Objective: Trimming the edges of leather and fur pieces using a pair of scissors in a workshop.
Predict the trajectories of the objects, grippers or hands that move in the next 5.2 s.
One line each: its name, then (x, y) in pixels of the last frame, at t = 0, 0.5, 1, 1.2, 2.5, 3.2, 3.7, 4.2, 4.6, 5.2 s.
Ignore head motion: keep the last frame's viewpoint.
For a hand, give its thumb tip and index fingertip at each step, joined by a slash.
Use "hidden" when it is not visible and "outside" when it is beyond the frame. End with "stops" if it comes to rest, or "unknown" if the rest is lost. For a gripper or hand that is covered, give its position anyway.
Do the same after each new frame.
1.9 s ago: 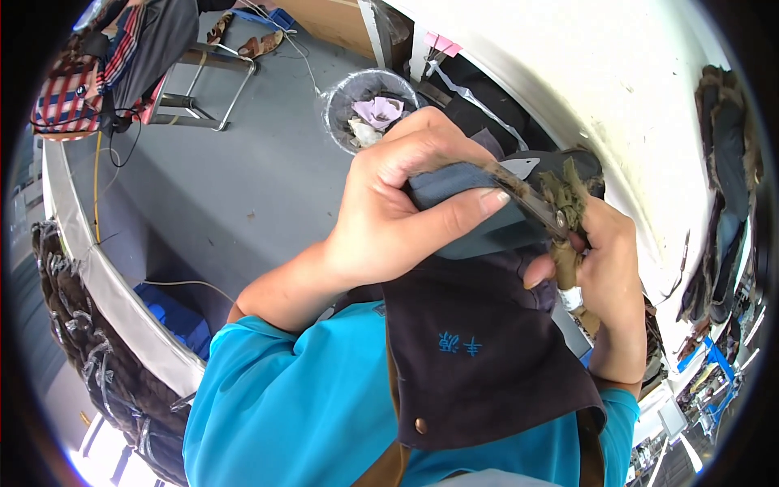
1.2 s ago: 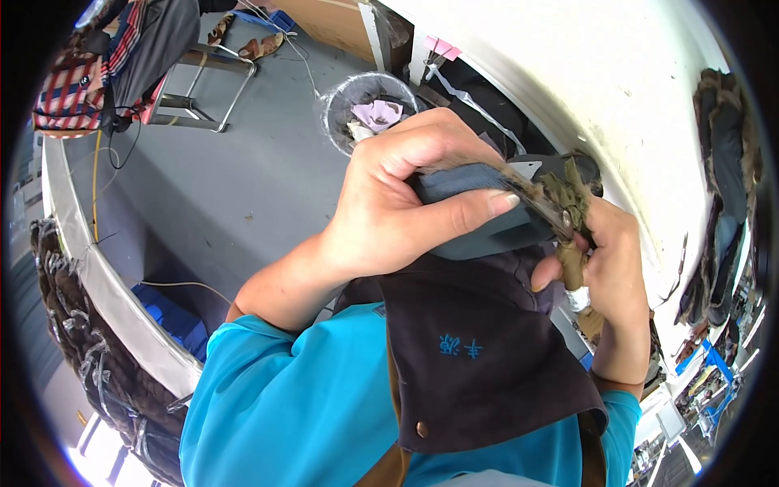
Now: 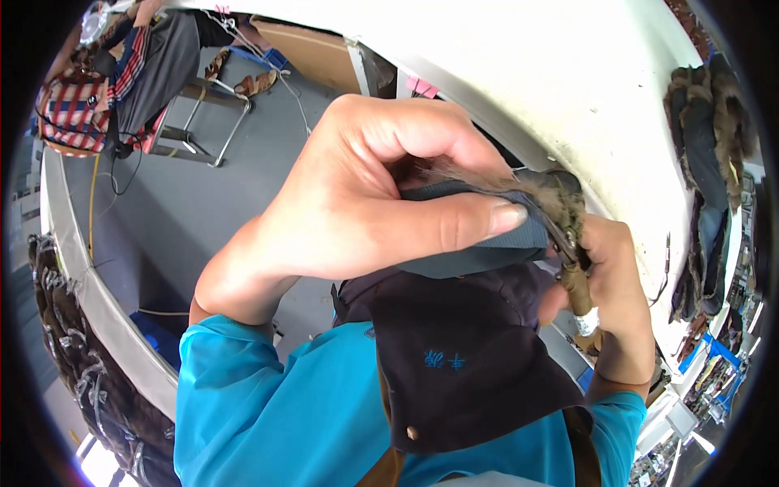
scissors with cloth-wrapped handles: (570, 250) (572, 242) (589, 238) (591, 236) (605, 249) (602, 254) (595, 254) (593, 255) (590, 254) (584, 251)
blue-grey fur-lined leather panel: (477, 243) (487, 237) (490, 230) (493, 231) (512, 247) (503, 257) (504, 253) (502, 251) (497, 249) (494, 239)
left hand: (492, 234)/(496, 204) (506, 217)/(499, 193) (514, 208)/(517, 187) (520, 209)/(525, 191) (522, 228)/(525, 211) (507, 246)/(506, 225) (496, 253)/(487, 226) (492, 255)/(487, 230) (492, 250)/(483, 227) (490, 249)/(474, 228)
right hand: (527, 303)/(543, 233) (532, 308)/(542, 225) (557, 292)/(568, 231) (560, 286)/(572, 225) (584, 297)/(598, 269) (590, 289)/(594, 263) (594, 286)/(597, 260) (592, 286)/(591, 260) (591, 284)/(599, 259) (590, 289)/(599, 265)

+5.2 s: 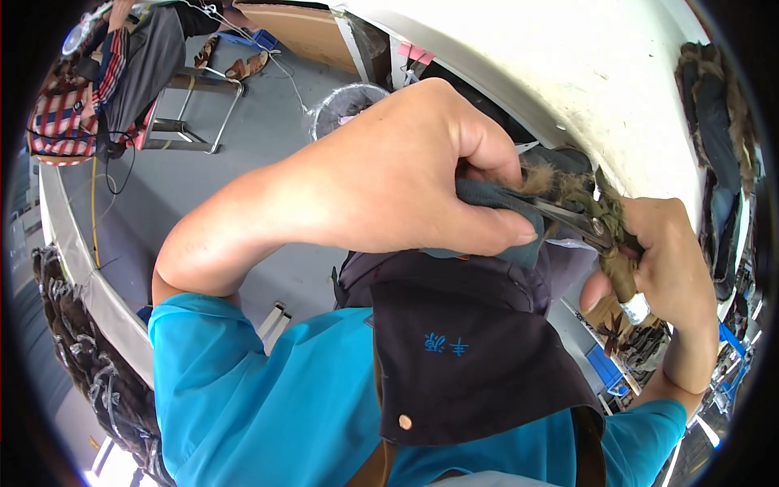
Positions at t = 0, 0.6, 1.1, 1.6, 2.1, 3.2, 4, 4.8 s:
scissors with cloth-wrapped handles: (601, 231) (600, 231) (645, 154) (592, 124) (654, 141) (711, 243) (615, 248) (620, 250)
blue-grey fur-lined leather panel: (502, 219) (504, 225) (469, 219) (458, 187) (470, 193) (586, 255) (598, 258) (591, 258)
left hand: (497, 232)/(478, 207) (503, 242)/(471, 214) (485, 208)/(475, 189) (461, 91)/(483, 108) (336, 227)/(375, 179) (624, 259)/(634, 211) (624, 221)/(647, 194) (607, 231)/(635, 197)
right hand: (607, 275)/(617, 248) (602, 274)/(604, 220) (601, 271)/(587, 178) (500, 177)/(516, 119) (560, 182)/(573, 141) (636, 262)/(649, 236) (566, 283)/(610, 239) (565, 279)/(616, 239)

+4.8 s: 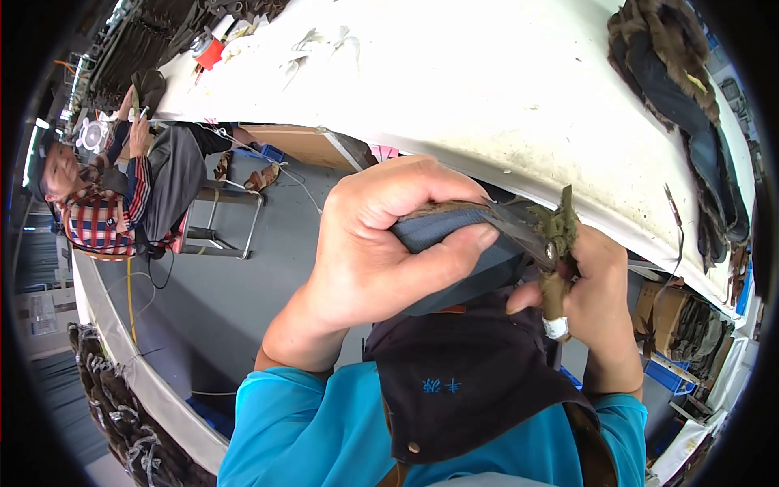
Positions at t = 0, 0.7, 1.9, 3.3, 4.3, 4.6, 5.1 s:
scissors with cloth-wrapped handles: (550, 251) (542, 253) (607, 189) (493, 229) (551, 288) (552, 295) (554, 303)
blue-grey fur-lined leather panel: (460, 262) (461, 258) (483, 265) (453, 317) (453, 286) (457, 287) (459, 290)
left hand: (470, 240)/(480, 208) (468, 242)/(478, 212) (531, 263)/(529, 195) (459, 301)/(456, 281) (463, 289)/(467, 270) (471, 302)/(473, 275) (474, 300)/(479, 280)
right hand: (509, 292)/(542, 244) (509, 293)/(538, 236) (542, 280)/(548, 170) (467, 296)/(473, 268) (558, 316)/(551, 286) (558, 317)/(560, 290) (556, 325)/(561, 295)

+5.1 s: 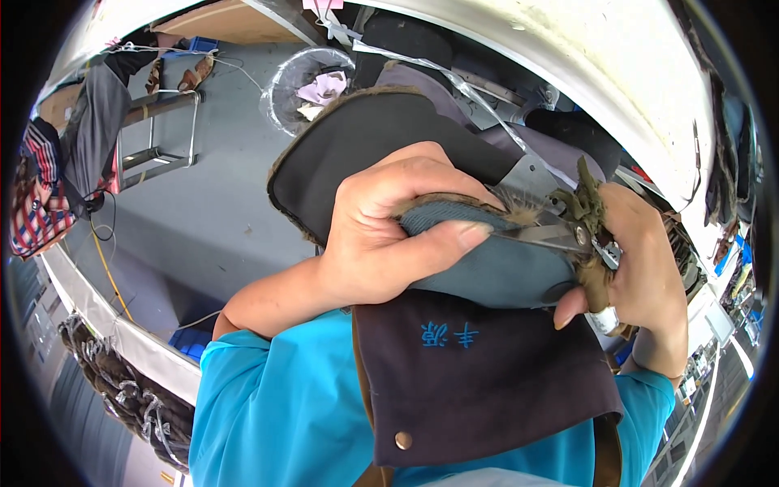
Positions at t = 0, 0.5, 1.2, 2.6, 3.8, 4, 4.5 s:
scissors with cloth-wrapped handles: (582, 237) (576, 239) (580, 234) (583, 239) (604, 241) stops
blue-grey fur-lined leather panel: (450, 214) (448, 213) (445, 205) (448, 224) (465, 234) (473, 236) (476, 230)
left hand: (476, 233)/(488, 202) (473, 245)/(479, 199) (477, 226)/(486, 188) (489, 245)/(501, 217) (512, 277)/(518, 250) (489, 269)/(500, 234) (496, 254)/(511, 229)
right hand: (580, 269)/(595, 230) (573, 269)/(601, 241) (559, 281)/(591, 238) (566, 288)/(575, 235) (598, 284)/(596, 237) (596, 290)/(597, 243) (591, 309)/(602, 249)

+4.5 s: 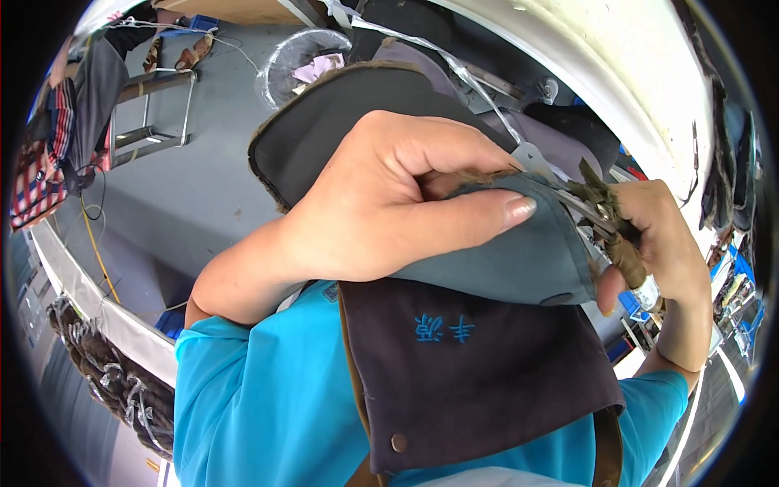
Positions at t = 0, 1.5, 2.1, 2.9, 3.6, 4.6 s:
scissors with cloth-wrapped handles: (606, 219) (613, 219) (621, 230) (620, 240) (627, 246) (661, 101)
blue-grey fur-lined leather panel: (469, 195) (498, 206) (494, 226) (473, 237) (481, 246) (498, 250)
left hand: (490, 220)/(506, 195) (496, 249)/(502, 227) (495, 267)/(504, 242) (502, 279)/(497, 260) (507, 286)/(489, 268) (496, 251)/(503, 218)
right hand: (587, 293)/(600, 229) (620, 263)/(636, 224) (646, 255)/(657, 224) (643, 259)/(657, 227) (645, 273)/(661, 233) (650, 122)/(648, 131)

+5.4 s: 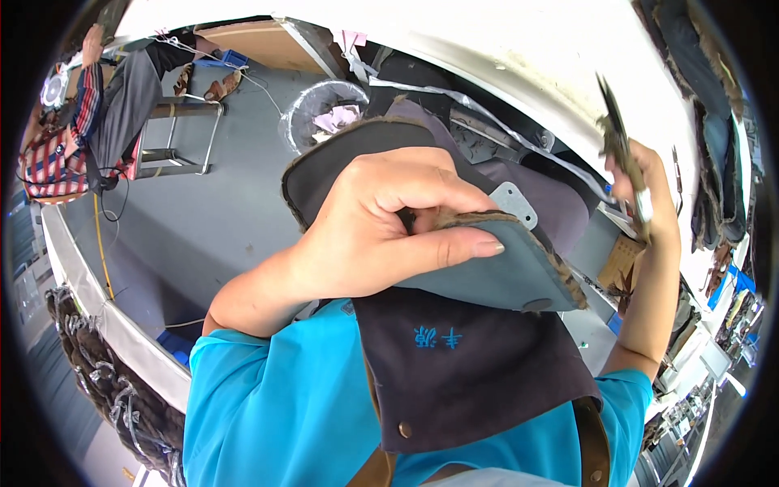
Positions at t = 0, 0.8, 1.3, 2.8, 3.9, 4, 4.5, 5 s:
scissors with cloth-wrapped handles: (621, 146) (597, 163) (662, 122) (664, 138) (656, 59) (663, 25) (342, 127) (353, 113)
blue-grey fur-lined leather panel: (463, 231) (528, 247) outside outside stops
blue-grey fur-lined leather panel: (716, 146) (716, 146) (716, 146) (735, 176) (424, 94) (415, 93) (335, 209) (356, 231)
left hand: (474, 257)/(488, 219) (455, 260)/(466, 219) unknown
right hand: (607, 177)/(614, 166) (582, 187)/(590, 180) (652, 104)/(642, 112) (666, 130)/(656, 124) (627, 88)/(586, 18) (579, 57)/outside (338, 218)/(350, 179) (338, 203)/(356, 162)

